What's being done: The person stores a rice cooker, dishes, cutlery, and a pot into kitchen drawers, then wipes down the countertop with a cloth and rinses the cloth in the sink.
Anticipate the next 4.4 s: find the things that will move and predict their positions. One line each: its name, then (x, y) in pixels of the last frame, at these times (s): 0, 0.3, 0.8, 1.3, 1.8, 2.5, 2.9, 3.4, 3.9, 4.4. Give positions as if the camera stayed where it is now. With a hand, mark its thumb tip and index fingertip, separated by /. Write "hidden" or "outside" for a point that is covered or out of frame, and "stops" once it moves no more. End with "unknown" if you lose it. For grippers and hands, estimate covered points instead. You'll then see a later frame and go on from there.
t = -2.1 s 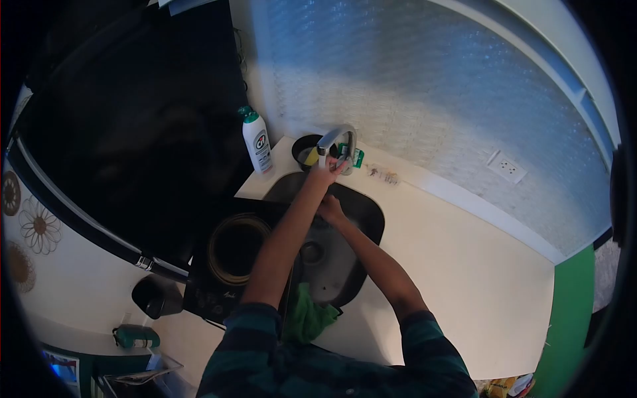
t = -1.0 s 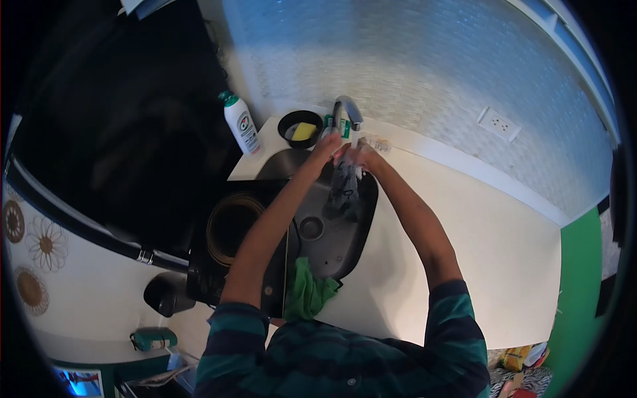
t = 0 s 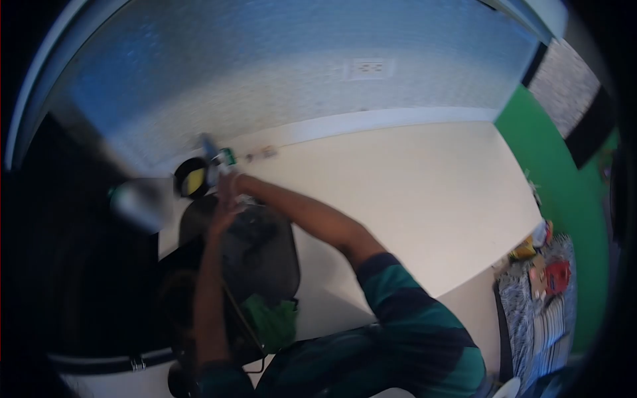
grey patterned cloth: (254, 227) (249, 211) (240, 197) (255, 208) (255, 214) (254, 218) (249, 209) (241, 209) (244, 220) (313, 210)
left hand: (240, 206)/(235, 193) (239, 185)/(240, 186) (221, 175)/(223, 178) (231, 206)/(227, 192) (229, 188)/(218, 175) (253, 202)/(244, 202) (258, 202)/(253, 196) (230, 185)/(237, 194) (224, 212)/(231, 217) (299, 193)/(292, 194)
right hand: (227, 205)/(224, 195) (232, 190)/(233, 184) (248, 214)/(251, 202) (251, 209)/(245, 194) (245, 201)/(245, 192) (263, 218)/(253, 216) (251, 198)/(239, 203) (241, 206)/(238, 206) (241, 211)/(249, 216) (341, 201)/(340, 205)

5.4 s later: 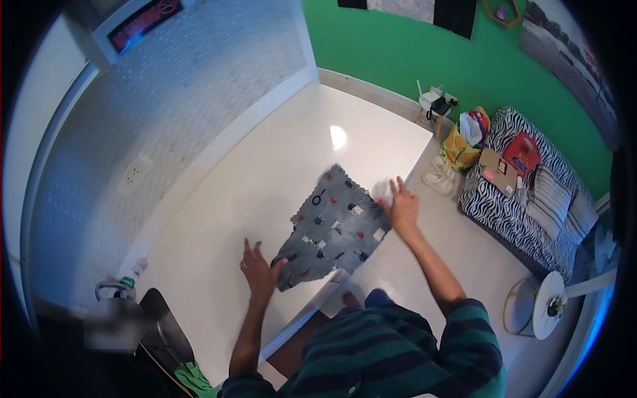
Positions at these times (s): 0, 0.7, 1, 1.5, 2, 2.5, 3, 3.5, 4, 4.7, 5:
grey patterned cloth: (331, 227) (377, 156) (342, 119) (296, 125) (194, 233) (174, 279) (269, 236) (246, 279) (182, 317) (162, 277) (142, 297)
left hand: (284, 260)/(258, 243) (370, 190)/(368, 170) (359, 140)/(345, 128) (316, 136)/(300, 130) (221, 242)/(202, 240) (199, 288)/(179, 289) (322, 235)/(298, 230) (283, 308)/(264, 295) (204, 339)/(192, 335) (183, 300)/(180, 297) (156, 308)/(158, 307)
right hand: (377, 200)/(393, 181) (365, 137)/(393, 127) (325, 104)/(344, 93) (273, 117)/(289, 100) (171, 239)/(175, 214) (155, 287)/(150, 266) (253, 244)/(236, 235) (230, 269)/(223, 249) (169, 313)/(161, 299) (165, 268)/(157, 262) (147, 291)/(141, 291)

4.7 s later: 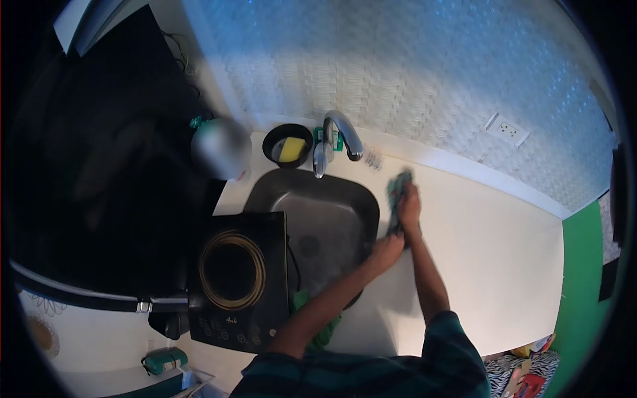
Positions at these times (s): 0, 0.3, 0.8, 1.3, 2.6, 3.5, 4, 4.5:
grey patterned cloth: (397, 201) (350, 185) (314, 225) (319, 204) (339, 216) (338, 196) (341, 210) (344, 231)
left hand: (398, 249)/(396, 241) (368, 224)/(365, 221) (314, 201)/(314, 203) (303, 177)/(313, 177) (359, 188)/(355, 186) (325, 178)/(344, 184) (347, 203)/(337, 197) (322, 208)/(328, 216)
right hand: (404, 196)/(405, 183) (357, 183)/(350, 174) (309, 165)/(302, 167) (310, 171)/(305, 179) (349, 186)/(346, 165) (344, 205)/(341, 186) (347, 193)/(337, 199) (359, 214)/(353, 216)

